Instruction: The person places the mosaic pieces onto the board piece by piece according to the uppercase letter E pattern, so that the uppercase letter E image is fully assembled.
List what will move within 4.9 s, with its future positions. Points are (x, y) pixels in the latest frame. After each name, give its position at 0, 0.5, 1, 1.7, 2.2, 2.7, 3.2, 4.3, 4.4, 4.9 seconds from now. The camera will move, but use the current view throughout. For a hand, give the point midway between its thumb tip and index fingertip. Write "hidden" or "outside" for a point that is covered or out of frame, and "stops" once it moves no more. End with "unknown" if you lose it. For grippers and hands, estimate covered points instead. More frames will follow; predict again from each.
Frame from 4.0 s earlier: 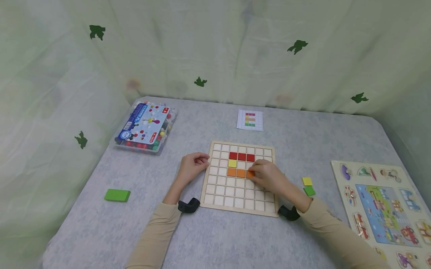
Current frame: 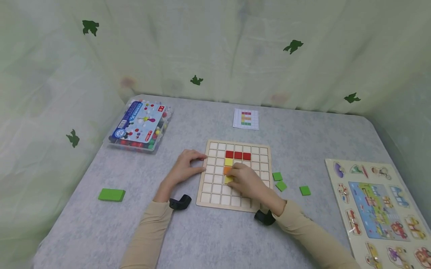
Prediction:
green square mosaic tile: (277, 176) (277, 176) (277, 176) (277, 175) (277, 176) (277, 177) (275, 178) (230, 190) stops
right hand: (220, 180) (218, 180) (226, 176) (262, 173) (269, 174) (271, 177) (268, 179) (223, 191) stops

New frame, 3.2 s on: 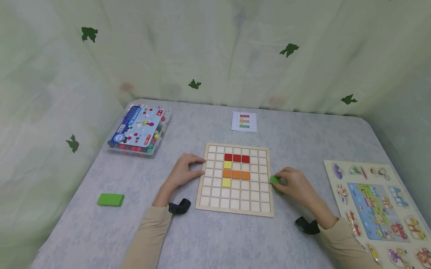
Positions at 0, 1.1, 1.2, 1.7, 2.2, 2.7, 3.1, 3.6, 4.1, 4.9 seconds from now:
green square mosaic tile: (274, 180) (230, 193) (229, 193) (227, 192) stops
right hand: (267, 181) (222, 194) (222, 195) (221, 194) (219, 193) (236, 189) (256, 187) (272, 187) (274, 188) (263, 189)

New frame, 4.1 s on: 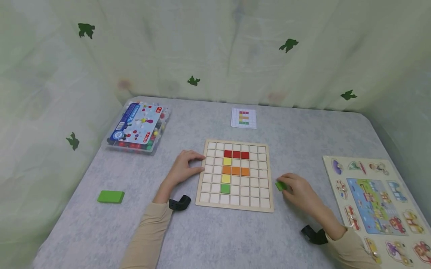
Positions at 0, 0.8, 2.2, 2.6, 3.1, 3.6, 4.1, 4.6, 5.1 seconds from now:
green square mosaic tile: (281, 185) (270, 185) (239, 190) (236, 190) stops
right hand: (273, 184) (263, 185) (231, 190) (229, 190) (240, 187) (269, 185) (291, 186) stops

